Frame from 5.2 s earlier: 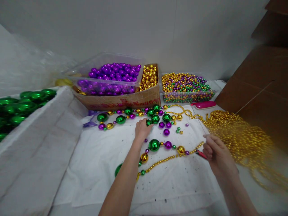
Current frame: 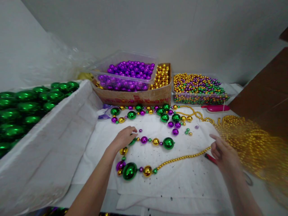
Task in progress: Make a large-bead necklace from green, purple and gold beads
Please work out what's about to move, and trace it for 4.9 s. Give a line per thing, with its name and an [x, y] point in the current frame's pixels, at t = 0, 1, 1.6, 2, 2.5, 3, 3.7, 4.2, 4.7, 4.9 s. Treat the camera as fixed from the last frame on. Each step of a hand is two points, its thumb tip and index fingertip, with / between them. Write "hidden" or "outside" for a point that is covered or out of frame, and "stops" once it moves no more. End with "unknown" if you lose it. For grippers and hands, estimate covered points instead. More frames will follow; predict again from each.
long beading needle: [223, 113] [218, 137] [209, 138] [206, 138] [198, 145] [190, 143] [190, 143] [198, 141] [204, 141] [203, 140]
small gold bead: [190, 134] [190, 134] [190, 134] [186, 130] [180, 125] [176, 125] [176, 125] [197, 139] [211, 154] [210, 154]
left hand: [138, 134]/[138, 133] [192, 136]/[194, 137] [187, 130]/[190, 132] [193, 133]/[195, 135] [180, 125]/[182, 124] [176, 125]/[178, 123] [176, 125]/[179, 125] [184, 125]/[186, 126] [180, 120]/[184, 121] [180, 125]/[184, 123]
right hand: [218, 139]/[212, 136] [222, 155]/[214, 151] [219, 154]/[212, 151] [218, 155]/[211, 152] [211, 160]/[204, 157] [210, 165]/[203, 161] [211, 165]/[204, 161] [207, 155]/[203, 155] [217, 160]/[211, 160] [216, 160]/[210, 160]

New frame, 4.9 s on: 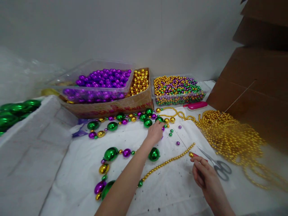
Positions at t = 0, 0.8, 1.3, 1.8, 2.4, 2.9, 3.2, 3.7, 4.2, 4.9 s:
long beading needle: [183, 142] [182, 144] [181, 146] [168, 152] [163, 157] [166, 159] [164, 159] [164, 161] [166, 160] [177, 159]
small gold bead: [191, 155] [190, 155] [188, 156] [180, 165] [174, 170] [176, 173] [174, 173] [174, 174] [177, 174] [184, 167]
medium purple bead: [163, 129] [169, 139] [152, 131] [152, 144] [145, 143] [144, 143] [143, 142] [144, 142] [143, 142] [157, 139]
left hand: [162, 130]/[166, 127] [170, 141]/[172, 137] [150, 130]/[152, 124] [151, 143]/[153, 139] [142, 139]/[147, 140] [140, 139]/[145, 139] [140, 138]/[145, 138] [141, 138]/[145, 139] [140, 139]/[145, 139] [161, 136]/[161, 134]
right hand: [196, 160]/[191, 161] [194, 160]/[190, 161] [192, 161]/[189, 162] [184, 170]/[182, 173] [179, 174]/[178, 177] [180, 178]/[180, 182] [180, 177]/[180, 182] [178, 180]/[178, 180] [181, 179]/[181, 180] [190, 174]/[187, 174]

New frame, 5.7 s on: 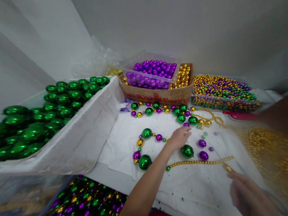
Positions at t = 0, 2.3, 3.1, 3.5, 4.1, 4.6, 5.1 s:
long beading needle: hidden [239, 117] [234, 138] [218, 115] [201, 148] [204, 153] [204, 154]
large green bead: [187, 152] [187, 152] [187, 140] [189, 137] [182, 135] stops
left hand: [190, 133]/[191, 130] [170, 163]/[172, 152] [194, 149]/[191, 134] [194, 137]/[194, 133] [185, 144]/[185, 129] stops
right hand: [236, 179]/[227, 176] [258, 161]/[249, 157] [256, 164]/[243, 158] [240, 144]/[233, 139] [237, 176]/[223, 169] [238, 183]/[221, 174] [236, 183]/[221, 175]

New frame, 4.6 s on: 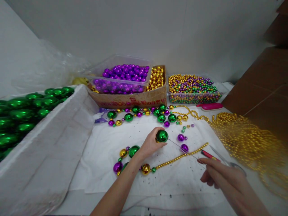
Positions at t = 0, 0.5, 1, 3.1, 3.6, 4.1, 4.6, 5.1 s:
long beading needle: [181, 148] [180, 149] [180, 149] hidden hidden hidden [171, 159] [168, 157]
large green bead: [162, 136] [161, 137] [162, 137] [172, 159] [170, 159] [167, 155] [165, 152] [164, 152]
left hand: [166, 144]/[165, 130] [165, 145]/[164, 131] [165, 145]/[165, 132] [174, 159]/[165, 150] [171, 157]/[167, 151] [162, 150]/[165, 150] [158, 146]/[164, 148] [160, 147]/[164, 148]

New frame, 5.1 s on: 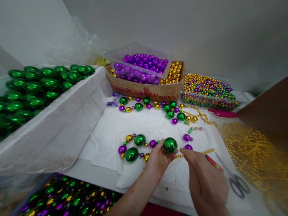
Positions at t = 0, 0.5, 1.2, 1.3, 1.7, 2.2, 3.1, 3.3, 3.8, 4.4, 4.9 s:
long beading needle: [178, 150] [176, 148] [178, 148] [178, 147] [179, 147] [182, 146] [197, 148] [195, 147] [174, 134] [174, 137] [177, 135]
large green bead: [170, 146] [168, 146] [168, 145] [168, 145] [167, 144] [168, 144] [177, 145] [176, 145] [180, 142] [183, 152] [180, 151]
left hand: [166, 140]/[170, 142] [163, 140]/[167, 142] [163, 141]/[167, 142] [164, 140]/[168, 142] [162, 140]/[168, 141] [164, 140]/[169, 141] [171, 139]/[174, 141] [171, 139]/[174, 141] [175, 139]/[175, 139] [179, 143]/[180, 145] [182, 145]/[183, 145]
right hand: [191, 161]/[181, 151] [188, 160]/[179, 151] [188, 160]/[181, 151] [189, 161]/[182, 151] [189, 163]/[183, 151] [194, 158]/[186, 149] [208, 162]/[198, 150] [205, 161]/[196, 150] [194, 157]/[189, 152] [188, 161]/[186, 156] [189, 151]/[185, 145]

